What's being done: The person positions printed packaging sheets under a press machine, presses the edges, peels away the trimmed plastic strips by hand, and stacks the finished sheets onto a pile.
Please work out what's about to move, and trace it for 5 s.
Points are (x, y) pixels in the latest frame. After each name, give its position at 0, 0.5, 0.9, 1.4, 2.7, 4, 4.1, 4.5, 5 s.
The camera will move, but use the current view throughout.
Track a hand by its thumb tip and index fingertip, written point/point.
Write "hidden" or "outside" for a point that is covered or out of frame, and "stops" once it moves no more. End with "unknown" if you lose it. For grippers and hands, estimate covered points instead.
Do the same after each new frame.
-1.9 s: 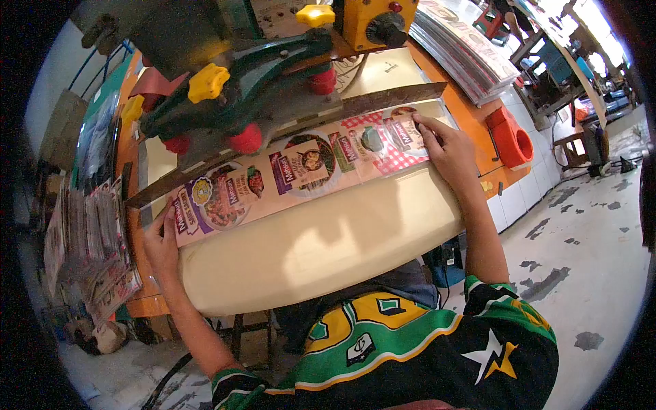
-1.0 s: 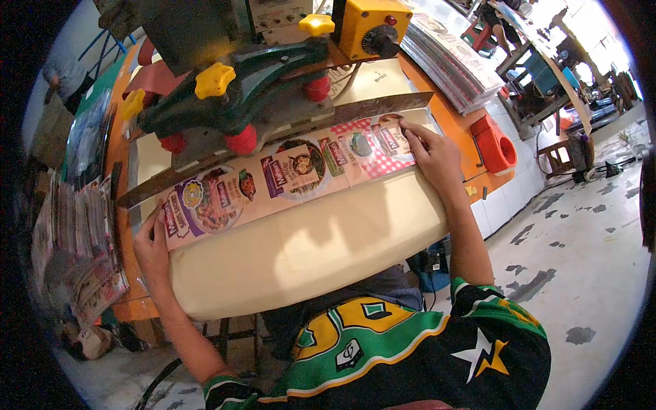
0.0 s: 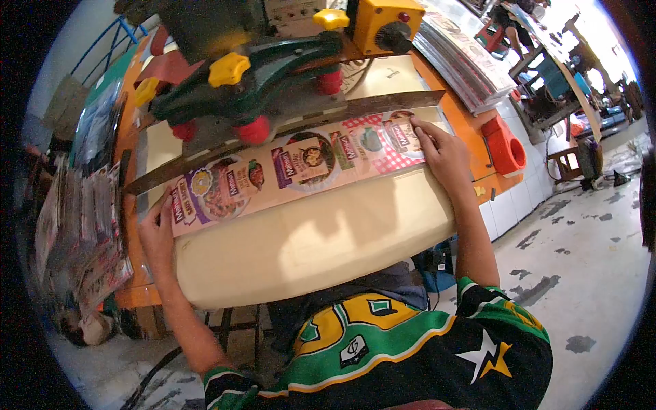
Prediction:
pink printed packaging sheet in clear plastic: (299, 166) (284, 171) (283, 170) (300, 168) stops
left hand: (167, 202)/(166, 191) (167, 204)/(166, 193) (167, 203)/(166, 192) (168, 208)/(165, 200) (190, 234)/(171, 217) stops
right hand: (418, 131)/(416, 122) (417, 131)/(414, 121) (418, 132)/(416, 121) (423, 134)/(421, 122) (426, 146)/(421, 133) stops

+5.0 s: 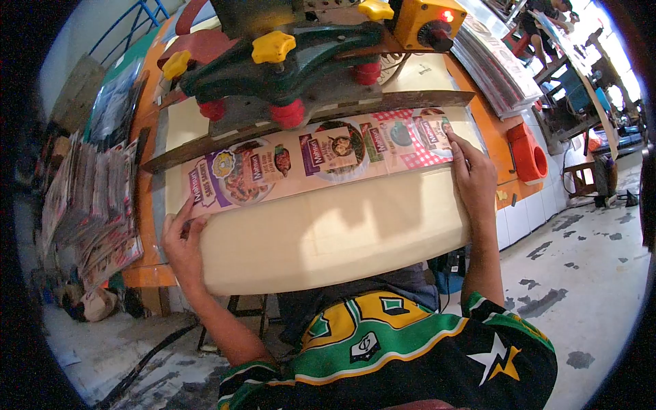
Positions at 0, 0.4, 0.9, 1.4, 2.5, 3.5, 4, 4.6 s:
left hand: (204, 218)/(189, 197) (204, 219)/(189, 197) (206, 217)/(189, 197) (207, 216)/(188, 196) (206, 216)/(187, 196) (206, 216)/(188, 197) (188, 193)/(186, 179) (189, 181)/(187, 169)
right hand: (456, 145)/(451, 130) (456, 145)/(451, 132) (456, 145)/(451, 131) (456, 145)/(452, 130) (455, 146)/(452, 133) (456, 145)/(452, 133) (448, 129)/(447, 115) (447, 124)/(446, 115)

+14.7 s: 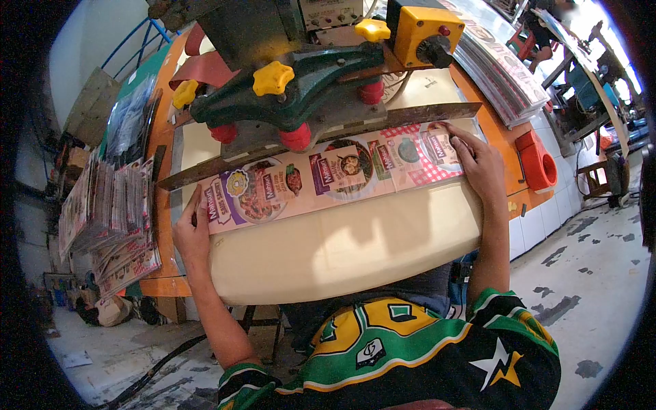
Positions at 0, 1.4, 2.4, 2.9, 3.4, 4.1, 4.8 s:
left hand: (204, 200)/(199, 186) (203, 201)/(198, 186) (204, 204)/(184, 181) (201, 202)/(164, 181) (202, 201)/(200, 186) stops

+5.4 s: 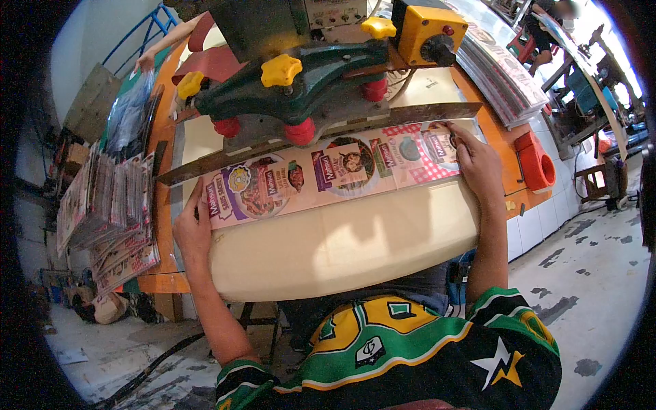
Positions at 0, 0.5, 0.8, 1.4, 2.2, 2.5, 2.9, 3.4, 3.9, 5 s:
left hand: (202, 196)/(199, 178) (204, 195)/(200, 178) (203, 196)/(200, 178) (202, 198)/(200, 180) (202, 200)/(201, 187) (210, 220)/(205, 205) (224, 227)/(210, 206) stops
right hand: (458, 144)/(452, 126) (459, 143)/(452, 125) (458, 141)/(452, 129) (458, 140)/(455, 129) (460, 143)/(456, 137) (464, 159)/(459, 146) stops

